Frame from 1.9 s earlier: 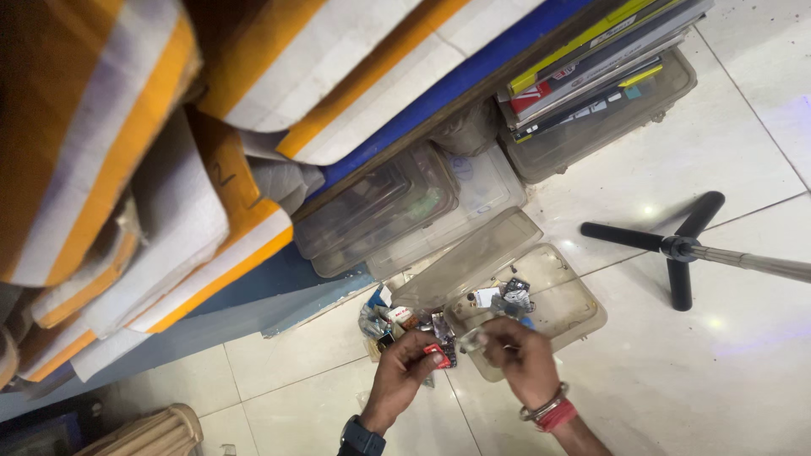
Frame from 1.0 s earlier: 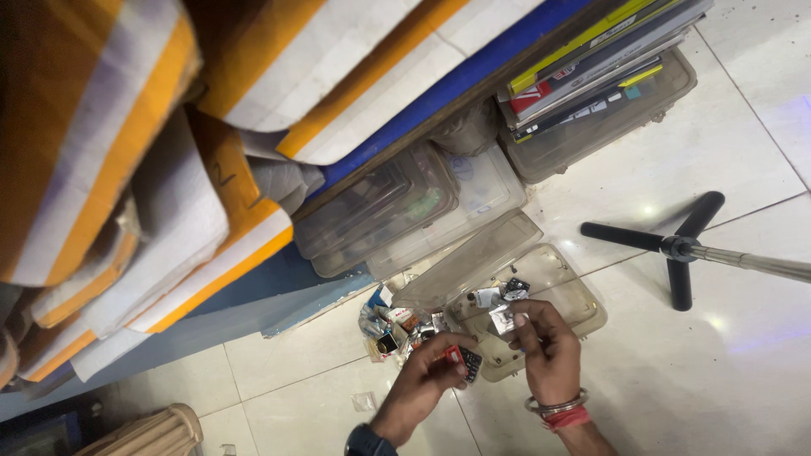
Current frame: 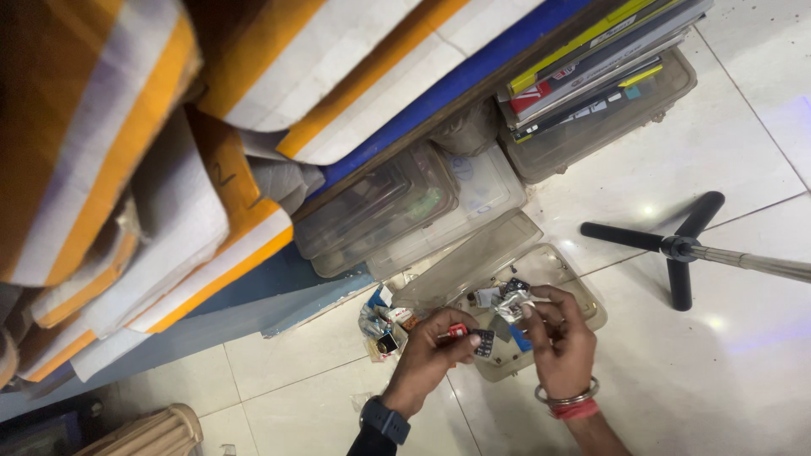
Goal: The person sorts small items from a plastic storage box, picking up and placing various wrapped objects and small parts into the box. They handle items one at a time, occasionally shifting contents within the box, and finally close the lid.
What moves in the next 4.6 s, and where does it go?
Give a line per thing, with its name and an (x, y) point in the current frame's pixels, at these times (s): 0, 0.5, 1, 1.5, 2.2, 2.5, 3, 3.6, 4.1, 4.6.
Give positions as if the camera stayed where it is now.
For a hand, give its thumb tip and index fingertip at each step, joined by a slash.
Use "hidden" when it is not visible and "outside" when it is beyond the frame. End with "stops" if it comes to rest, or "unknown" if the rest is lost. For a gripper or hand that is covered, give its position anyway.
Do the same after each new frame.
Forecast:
small red packet: (457, 331) (459, 350) (461, 376) (471, 373) (495, 283) stops
black patterned parts card: (483, 342) (486, 361) (501, 368) (496, 367) (517, 286) stops
pink and silver packet: (513, 304) (548, 285) stops
left hand: (476, 341)/(476, 330) (476, 357)/(478, 348) (453, 358)/(468, 350) (465, 361)/(471, 354) (408, 367)/(411, 350) (416, 356)/(424, 334) (431, 358)/(430, 351) (419, 353)/(417, 346) (429, 352)/(428, 334) (438, 369)/(434, 360)
right hand: (529, 311)/(534, 292) (538, 338)/(537, 317) (503, 361)/(500, 354) (503, 370)/(497, 342) (503, 356)/(506, 331) (497, 360)/(498, 342) (495, 361)/(493, 344) (496, 350)/(496, 326) (489, 356)/(486, 340) (467, 375)/(460, 353)

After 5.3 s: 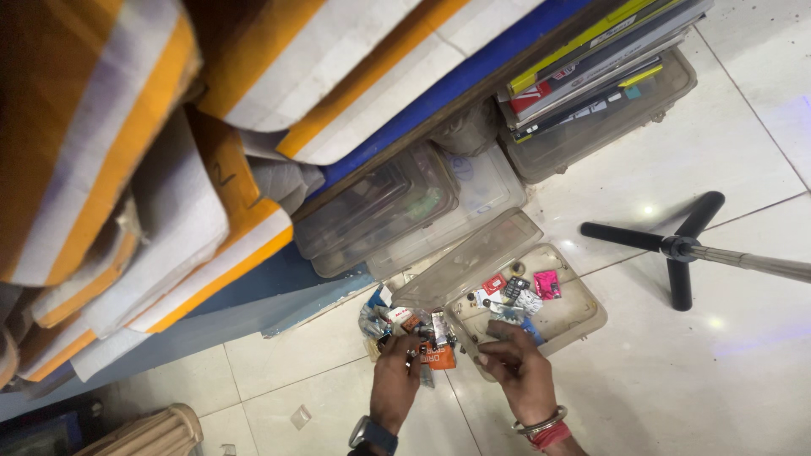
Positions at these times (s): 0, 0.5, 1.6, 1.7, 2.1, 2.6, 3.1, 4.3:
left hand: (417, 357)/(418, 341) (424, 346)/(422, 333) (419, 351)/(418, 333) (422, 350)/(420, 331) (422, 353)/(417, 348) (439, 356)/(437, 348) (442, 359)/(440, 346) (445, 362)/(439, 339)
right hand: (484, 358)/(492, 324) (475, 358)/(475, 345) (489, 347)/(490, 331) (483, 350)/(485, 336) (482, 352)/(481, 338) (474, 350)/(472, 333) (489, 350)/(490, 330) (503, 349)/(505, 313)

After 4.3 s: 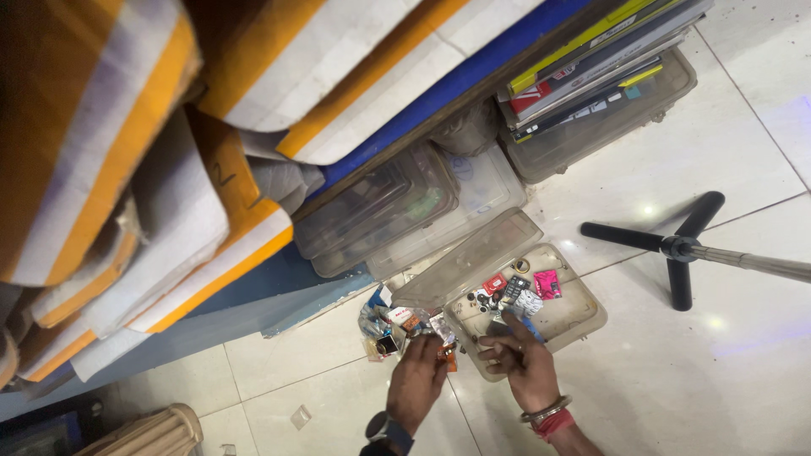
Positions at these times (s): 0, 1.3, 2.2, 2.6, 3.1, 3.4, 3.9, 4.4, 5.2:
small clear packet with white insert: hidden hidden hidden hidden hidden hidden hidden (458, 365) (492, 360)
left hand: (446, 363)/(439, 339) (453, 355)/(448, 352) (447, 325)/(441, 305) (449, 331)/(447, 312) (453, 331)/(452, 325) (434, 330)/(431, 328) (435, 335)/(431, 335) (452, 372)/(450, 370) (477, 358)/(478, 358)
right hand: (503, 349)/(505, 313) (476, 365)/(468, 343) (488, 353)/(479, 338) (488, 354)/(480, 339) (497, 350)/(492, 337) (498, 351)/(493, 338) (497, 351)/(491, 336) (464, 376)/(462, 356) (509, 357)/(501, 350)

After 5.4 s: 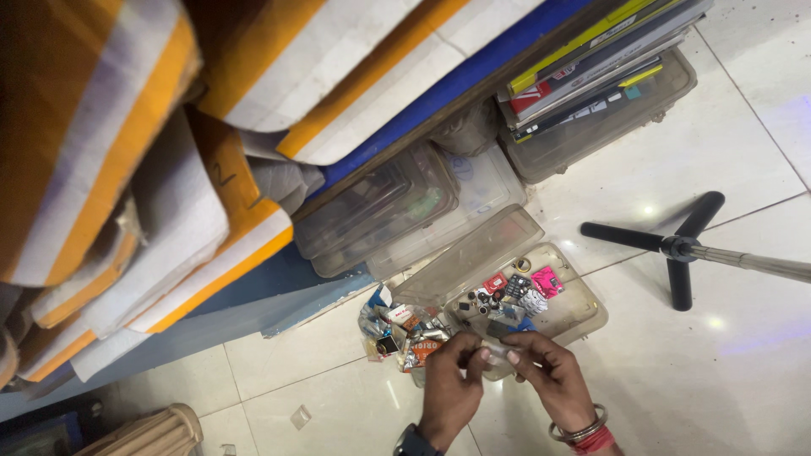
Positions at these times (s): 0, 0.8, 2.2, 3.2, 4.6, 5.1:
orange printed packet: (423, 350) (423, 350) (445, 361) hidden hidden hidden
small clear packet with white insert: (498, 351) (504, 289) stops
left hand: (486, 352)/(485, 348) (467, 380)/(460, 370) (442, 347)/(439, 340) (464, 340)/(452, 334) (454, 335)/(440, 302) (454, 341)/(441, 310)
right hand: (512, 357)/(507, 344) (514, 344)/(515, 327) (508, 348)/(506, 329) (501, 351)/(497, 337) (504, 341)/(501, 322) (503, 345)/(499, 329)

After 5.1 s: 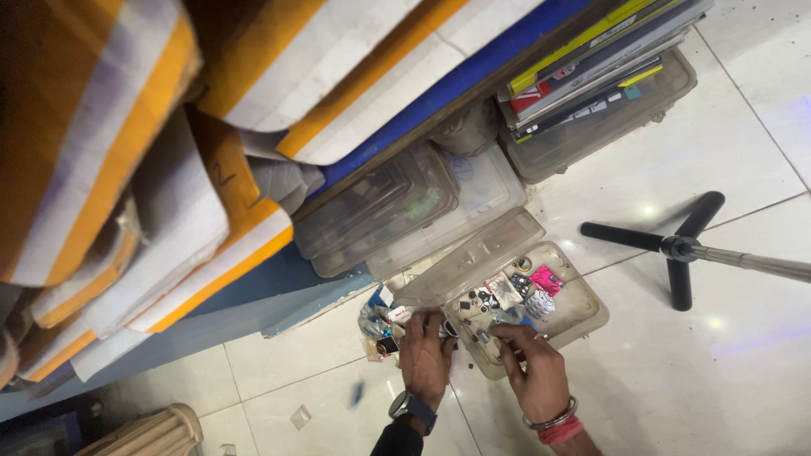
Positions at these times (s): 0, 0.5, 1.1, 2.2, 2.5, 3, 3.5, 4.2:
small blue packet: (357, 393) (300, 377) (295, 373) hidden hidden hidden hidden hidden
black oval part with silver rim: (449, 329) (459, 352) (522, 299) stops
small whitish plastic pouch: hidden hidden hidden (369, 361) (442, 404) (486, 347) (504, 318) (504, 318)
left hand: (454, 341)/(441, 310) (452, 356)/(446, 349) (309, 363)/(304, 354) (379, 375)/(384, 370) (437, 411)/(443, 401) (484, 337)/(479, 322) (446, 379)/(436, 342) (411, 375)/(404, 353)
right hand: (503, 345)/(499, 330) (490, 360)/(478, 334) (516, 339)/(515, 318) (496, 360)/(494, 344) (441, 389)/(441, 382) (490, 353)/(487, 330) (488, 374)/(476, 357) (461, 368)/(462, 351)

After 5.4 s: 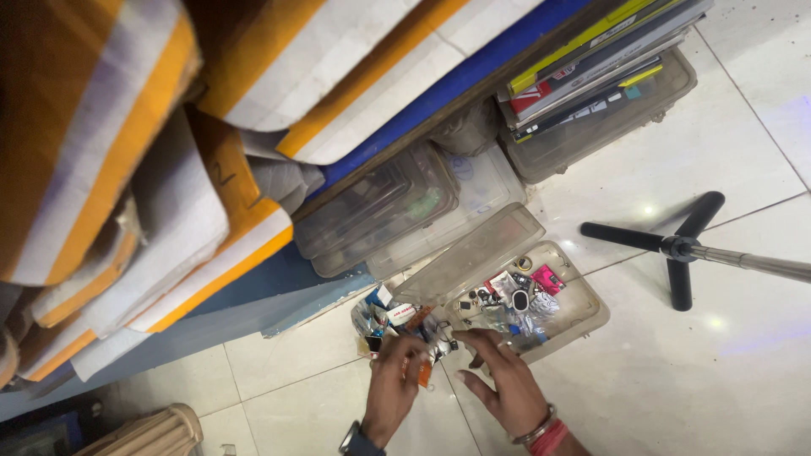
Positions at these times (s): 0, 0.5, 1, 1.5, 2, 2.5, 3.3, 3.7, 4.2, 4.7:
thin metal ring: hidden (444, 333) (450, 351) (481, 366) (492, 313) stops
left hand: (420, 356)/(422, 349) (436, 345)/(432, 335) (450, 360)/(447, 357) (468, 370)/(468, 362) (466, 357)/(462, 336) (450, 358)/(447, 352) (455, 384)/(449, 375) (454, 372)/(452, 361) (469, 372)/(465, 363) (460, 360)/(459, 356)
right hand: (462, 376)/(459, 344) (533, 333)/(532, 312) (489, 361)/(483, 335) (493, 365)/(485, 352) (515, 342)/(513, 328) (496, 354)/(491, 341) (474, 386)/(465, 369) (507, 345)/(502, 327) (495, 360)/(489, 346) (486, 357)/(477, 343)

